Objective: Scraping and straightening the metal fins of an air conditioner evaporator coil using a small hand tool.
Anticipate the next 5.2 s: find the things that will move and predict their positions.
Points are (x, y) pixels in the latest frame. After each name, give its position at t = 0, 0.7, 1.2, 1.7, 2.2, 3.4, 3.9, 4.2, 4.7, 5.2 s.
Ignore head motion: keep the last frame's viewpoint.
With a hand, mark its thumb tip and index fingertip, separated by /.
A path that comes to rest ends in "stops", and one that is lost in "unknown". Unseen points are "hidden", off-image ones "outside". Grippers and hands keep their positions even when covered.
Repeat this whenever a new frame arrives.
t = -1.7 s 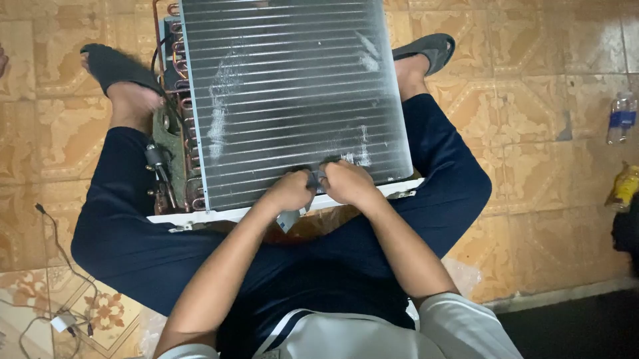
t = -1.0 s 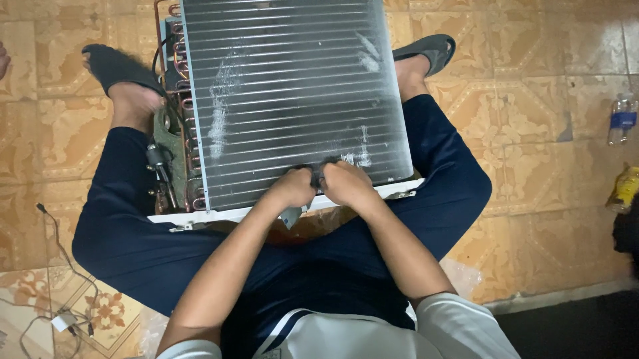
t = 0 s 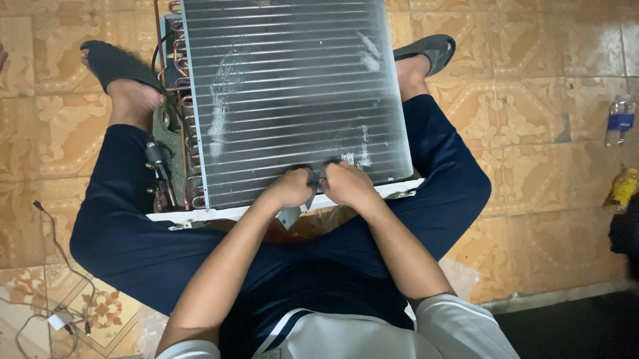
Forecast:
left hand: (309, 192)/(310, 187) (313, 192)/(312, 190) (316, 193)/(313, 191) (304, 191)/(305, 186) (310, 194)/(309, 187) (309, 192)/(310, 187) (314, 193)/(313, 189) (316, 191)/(312, 191) (318, 194)/(314, 192) (324, 184)/(320, 183)
right hand: (328, 188)/(332, 183) (324, 181)/(324, 181) (321, 183)/(320, 183) (326, 176)/(324, 171) (325, 181)/(324, 174) (327, 189)/(331, 184) (322, 181)/(325, 184) (322, 182)/(322, 187) (323, 183)/(322, 187) (320, 177)/(324, 180)

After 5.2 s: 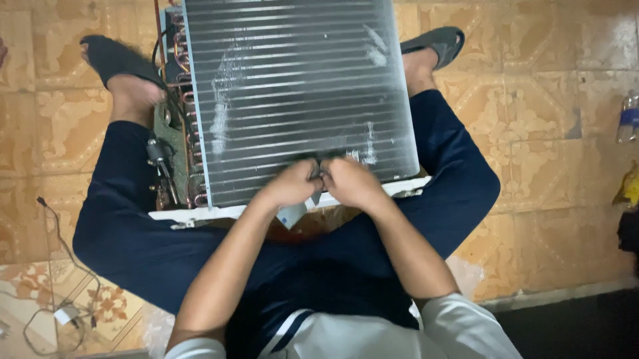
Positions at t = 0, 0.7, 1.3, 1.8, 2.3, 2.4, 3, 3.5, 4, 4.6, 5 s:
left hand: (328, 185)/(323, 183) (310, 190)/(308, 181) (315, 192)/(313, 185) (313, 191)/(311, 189) (318, 187)/(316, 180) (318, 174)/(315, 165) (311, 195)/(305, 178) (312, 193)/(311, 186) (318, 193)/(316, 188) (308, 188)/(305, 176) (313, 193)/(310, 183)
right hand: (324, 178)/(327, 180) (333, 179)/(331, 175) (328, 184)/(331, 181) (330, 179)/(332, 180) (327, 179)/(327, 177) (325, 168)/(326, 163) (336, 177)/(330, 170) (330, 180)/(326, 172) (326, 183)/(322, 181) (338, 171)/(334, 160) (328, 182)/(325, 175)

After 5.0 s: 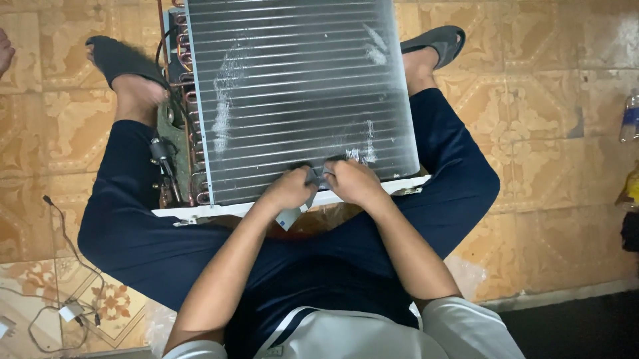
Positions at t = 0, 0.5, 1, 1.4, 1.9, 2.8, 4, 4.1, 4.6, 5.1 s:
right hand: (328, 178)/(326, 171) (333, 186)/(334, 185) (332, 184)/(335, 185) (333, 187)/(335, 186) (335, 187)/(338, 185) (332, 185)/(335, 187) (327, 183)/(326, 186) (331, 183)/(327, 185) (338, 172)/(337, 165) (331, 178)/(329, 171)

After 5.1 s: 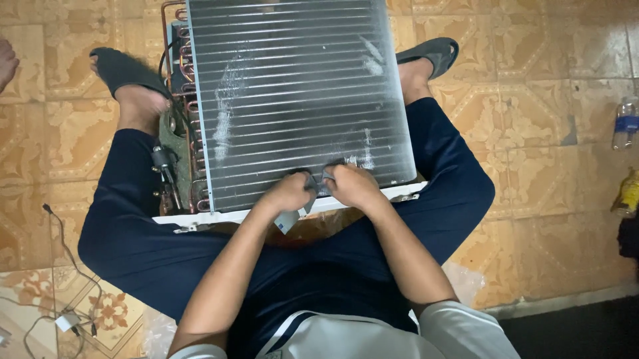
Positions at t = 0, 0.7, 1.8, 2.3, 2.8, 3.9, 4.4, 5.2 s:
right hand: (329, 184)/(327, 176) (329, 183)/(325, 177) (330, 174)/(325, 167) (327, 182)/(323, 174) (327, 181)/(324, 179) (326, 183)/(327, 186) (323, 186)/(320, 189) (327, 183)/(320, 175)

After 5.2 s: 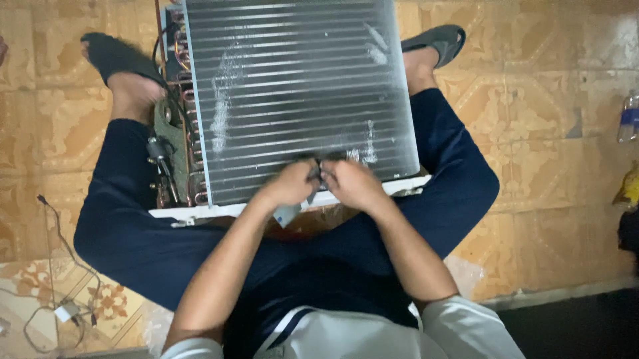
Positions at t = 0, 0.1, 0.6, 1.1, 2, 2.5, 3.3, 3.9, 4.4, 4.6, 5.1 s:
left hand: (319, 187)/(317, 180) (318, 177)/(316, 171) (310, 191)/(308, 182) (313, 192)/(311, 188) (312, 191)/(306, 191) (316, 195)/(309, 194) (315, 192)/(309, 192) (317, 193)/(313, 192) (317, 195)/(315, 195) (319, 183)/(315, 177) (313, 193)/(309, 191)
right hand: (328, 180)/(322, 172) (327, 178)/(319, 168) (329, 178)/(325, 174) (327, 182)/(328, 184) (329, 187)/(334, 189) (329, 188)/(333, 189) (330, 191)/(332, 190) (325, 184)/(324, 180) (324, 186)/(322, 180) (331, 170)/(330, 166) (327, 185)/(328, 174)

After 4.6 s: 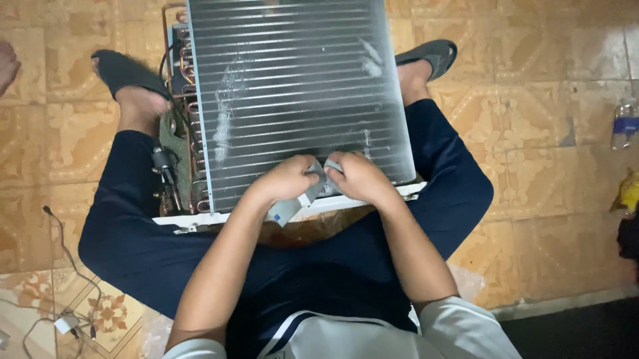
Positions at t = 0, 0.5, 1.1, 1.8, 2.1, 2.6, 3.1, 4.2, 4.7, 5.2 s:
gray flat scraper card with blue mark: (297, 194) (296, 199) (296, 196) (300, 190) (298, 191) (291, 190) (296, 198) (300, 198) (301, 199) (275, 190)
plain gray flat scraper card: (339, 175) (335, 181) (331, 179) (330, 177) (332, 177) (337, 174) (336, 177) (335, 177) (334, 178) (354, 168)
left hand: (318, 181)/(315, 175) (312, 192)/(309, 190) (310, 190)/(307, 190) (316, 188)/(309, 187) (318, 189)/(310, 189) (314, 182)/(310, 181) (313, 189)/(308, 188) (310, 191)/(309, 190) (311, 192)/(309, 189) (286, 176)/(289, 168)
right hand: (330, 168)/(330, 165) (327, 183)/(328, 173) (330, 183)/(331, 186) (330, 183)/(329, 187) (326, 181)/(331, 187) (328, 176)/(328, 172) (328, 176)/(329, 174) (327, 178)/(328, 177) (327, 181)/(332, 182) (339, 164)/(345, 146)

